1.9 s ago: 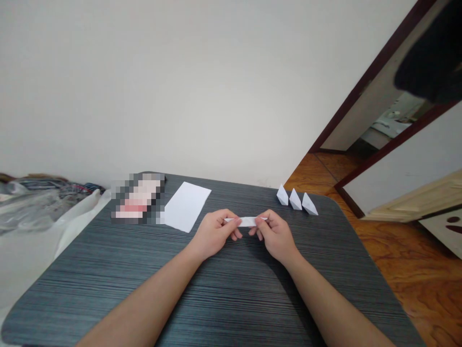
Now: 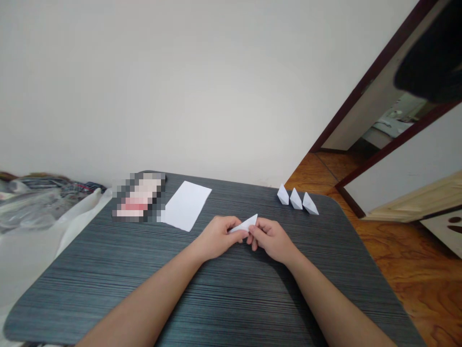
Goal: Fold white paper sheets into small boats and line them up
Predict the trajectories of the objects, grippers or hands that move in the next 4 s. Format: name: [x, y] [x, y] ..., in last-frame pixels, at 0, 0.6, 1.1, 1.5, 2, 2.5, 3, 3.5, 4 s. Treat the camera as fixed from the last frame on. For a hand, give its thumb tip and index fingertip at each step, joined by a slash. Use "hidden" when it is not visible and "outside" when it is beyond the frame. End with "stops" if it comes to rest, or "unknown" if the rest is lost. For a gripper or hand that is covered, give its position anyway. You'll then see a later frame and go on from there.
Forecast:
left hand: [245, 232]/[243, 239] [245, 232]/[243, 241] [248, 236]/[244, 248] [245, 231]/[245, 243] [245, 232]/[246, 242] [245, 231]/[245, 242] [245, 228]/[247, 239] [242, 221]/[245, 232] [242, 222]/[246, 231]
right hand: [250, 228]/[250, 239] [249, 230]/[249, 239] [248, 233]/[246, 237] [252, 229]/[252, 237] [252, 229]/[251, 237] [251, 232]/[248, 239] [254, 229]/[252, 239] [257, 224]/[256, 235] [259, 221]/[260, 234]

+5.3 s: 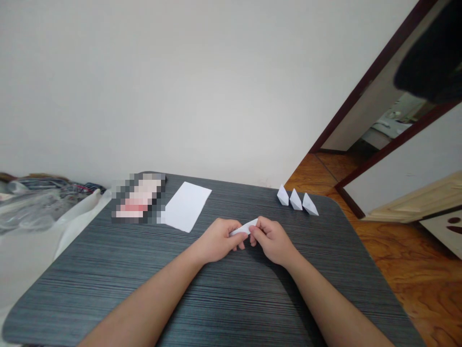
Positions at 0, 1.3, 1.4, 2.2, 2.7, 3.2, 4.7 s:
left hand: [247, 235]/[245, 244] [244, 228]/[244, 239] [244, 228]/[244, 239] [241, 222]/[245, 224] [242, 227]/[246, 231] [243, 233]/[245, 239] [239, 229]/[243, 235]
right hand: [251, 228]/[254, 238] [255, 226]/[254, 234] [254, 227]/[252, 235] [254, 228]/[253, 237] [253, 229]/[251, 237] [251, 230]/[252, 239] [252, 230]/[249, 230]

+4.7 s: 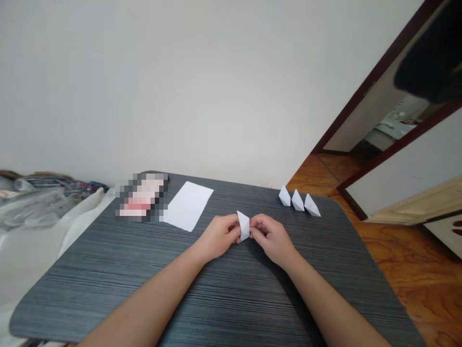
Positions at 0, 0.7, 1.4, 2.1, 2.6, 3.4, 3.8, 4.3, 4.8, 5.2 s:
white folded paper boat: [243, 226] [243, 225] [243, 224] [244, 222] [247, 225] [334, 189] [328, 205] [325, 206] stops
white paper sheet: [188, 205] [188, 205] [188, 205] [188, 205] [188, 205] [188, 205] [188, 205] [188, 205] [179, 203] [182, 203]
left hand: [241, 229]/[245, 235] [242, 228]/[246, 234] [243, 229]/[247, 233] [241, 226]/[245, 227] [240, 224]/[248, 226] [241, 222]/[243, 217] [241, 223]/[242, 220] [231, 217]/[232, 214] [199, 208]/[194, 201] [200, 206]/[195, 208]
right hand: [254, 229]/[251, 229] [254, 228]/[250, 232] [253, 228]/[247, 230] [253, 229]/[248, 232] [262, 227]/[253, 213] [346, 203]/[343, 202] [337, 215]/[336, 216] [340, 206]/[339, 203] [247, 240]/[242, 215] [247, 239]/[243, 215]

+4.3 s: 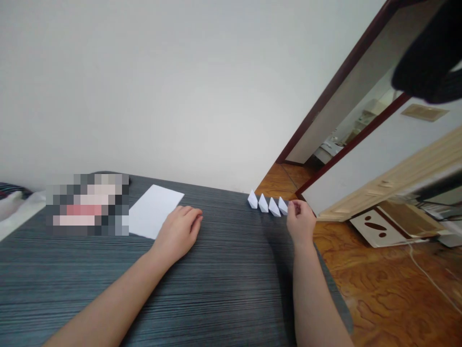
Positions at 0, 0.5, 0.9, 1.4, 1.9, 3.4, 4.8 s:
white paper sheet: [153, 210] [146, 207] [149, 207] [148, 207] [148, 206] [218, 220] [217, 228]
left hand: [203, 218]/[204, 216] [169, 211]/[163, 204] [169, 209]/[164, 212] [163, 205]/[160, 210] [164, 202]/[160, 208] [205, 216]/[209, 213] [207, 219]/[208, 208]
right hand: [293, 205]/[292, 203] [217, 240]/[214, 217] [218, 240]/[214, 217] unknown

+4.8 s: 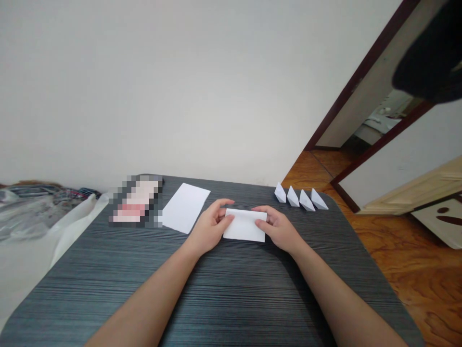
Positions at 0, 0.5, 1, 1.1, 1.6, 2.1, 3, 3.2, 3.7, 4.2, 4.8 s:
white paper sheet: [245, 224] [247, 221] [247, 221] [247, 221] [247, 223] [251, 241] [252, 250] [253, 251] [254, 255] [256, 247] [253, 236]
left hand: [235, 216]/[235, 203] [235, 217]/[235, 224] [234, 216]/[234, 226] [234, 216]/[235, 226] [235, 218]/[234, 227] [241, 229]/[233, 240] [245, 232]/[235, 245] [245, 232]/[234, 246] [244, 234]/[236, 247] [242, 231]/[241, 240] [241, 223]/[239, 234]
right hand: [257, 223]/[253, 212] [259, 219]/[255, 210] [259, 219]/[255, 210] [259, 219]/[255, 210] [259, 219]/[255, 209] [250, 227]/[247, 230] [248, 230]/[244, 233] [247, 230]/[245, 235] [248, 230]/[246, 235] [255, 218]/[253, 226] [259, 214]/[260, 223]

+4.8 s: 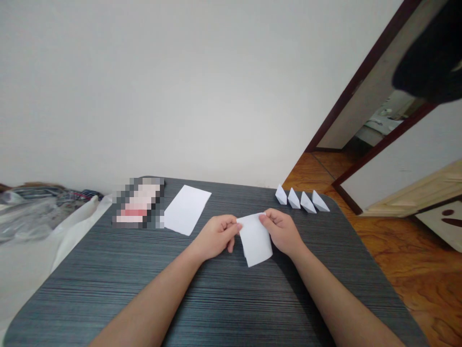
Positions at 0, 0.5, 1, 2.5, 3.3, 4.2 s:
white paper sheet: [255, 239] [251, 238] [251, 238] [250, 234] [245, 226] [245, 216]
left hand: [243, 225]/[241, 236] [240, 222]/[237, 232] [241, 222]/[240, 231] [241, 222]/[238, 235] [236, 214]/[232, 226] [236, 215]/[237, 223]
right hand: [262, 217]/[262, 225] [259, 219]/[259, 227] [259, 220]/[259, 227] [259, 219]/[257, 227] [255, 226]/[259, 239] [255, 225]/[256, 235]

